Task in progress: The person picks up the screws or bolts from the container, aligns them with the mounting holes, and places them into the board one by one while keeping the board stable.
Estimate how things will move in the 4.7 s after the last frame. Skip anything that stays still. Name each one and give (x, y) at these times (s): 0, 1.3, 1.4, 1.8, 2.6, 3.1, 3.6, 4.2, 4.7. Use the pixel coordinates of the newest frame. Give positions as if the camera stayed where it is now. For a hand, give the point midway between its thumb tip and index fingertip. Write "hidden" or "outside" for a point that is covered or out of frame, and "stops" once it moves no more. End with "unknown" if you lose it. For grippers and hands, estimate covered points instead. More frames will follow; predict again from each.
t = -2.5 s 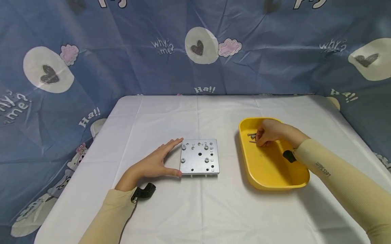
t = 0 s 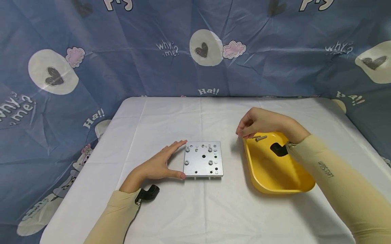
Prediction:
medium silver screw: (238, 138) (221, 145) (221, 147) (218, 150) (216, 153) (216, 154) stops
right hand: (235, 135) (219, 142) (219, 143) (215, 147) (212, 149) stops

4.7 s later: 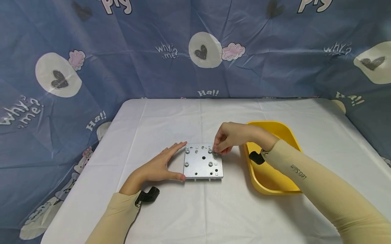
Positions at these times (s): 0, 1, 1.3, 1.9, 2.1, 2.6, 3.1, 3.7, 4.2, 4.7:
right hand: (212, 152) (221, 146) (226, 144) (236, 139) (241, 138) (248, 137) (248, 138) (247, 139) stops

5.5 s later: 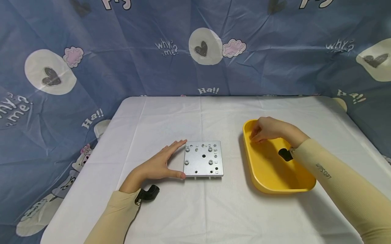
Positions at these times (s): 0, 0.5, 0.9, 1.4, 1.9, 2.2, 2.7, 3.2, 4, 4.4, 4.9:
thin silver screw: hidden hidden (255, 142) (253, 143) (259, 145) (258, 145) (259, 144) (259, 145) (258, 145) (258, 139) (249, 133)
right hand: (248, 141) (252, 147) (255, 146) (255, 146) (261, 147) (260, 148) (259, 147) (260, 147) (260, 147) (257, 140) (248, 132)

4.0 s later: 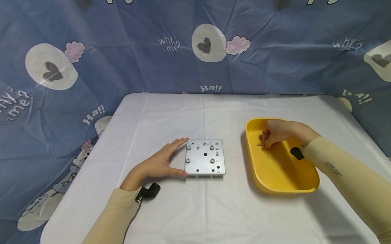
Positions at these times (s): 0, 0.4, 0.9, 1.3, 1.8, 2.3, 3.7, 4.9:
thin silver screw: (261, 145) (261, 139) (252, 132) (248, 131) (238, 130) (227, 131) (197, 138) (192, 140)
right hand: (263, 146) (261, 140) (252, 132) (245, 128) (235, 127) (224, 127) (192, 134) (187, 137)

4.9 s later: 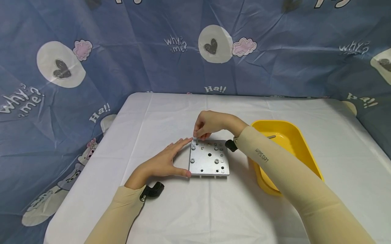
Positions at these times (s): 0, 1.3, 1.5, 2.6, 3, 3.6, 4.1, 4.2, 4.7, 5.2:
right hand: (192, 137) (192, 140) (192, 141) (194, 141) (198, 139) (205, 136) (213, 134) (214, 133) (223, 133) (234, 132)

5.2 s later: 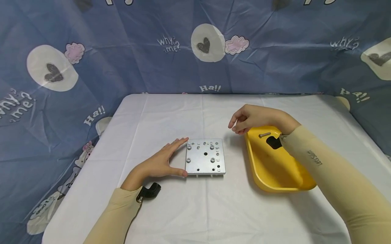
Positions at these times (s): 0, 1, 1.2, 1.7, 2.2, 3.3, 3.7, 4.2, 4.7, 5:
large silver bolt: (265, 135) (265, 135) (265, 135) (265, 135) (265, 135) (258, 137) stops
right hand: (228, 130) (247, 131) (249, 131) (254, 134) (256, 138) (259, 140) (259, 141) (260, 141) (259, 143) (258, 138)

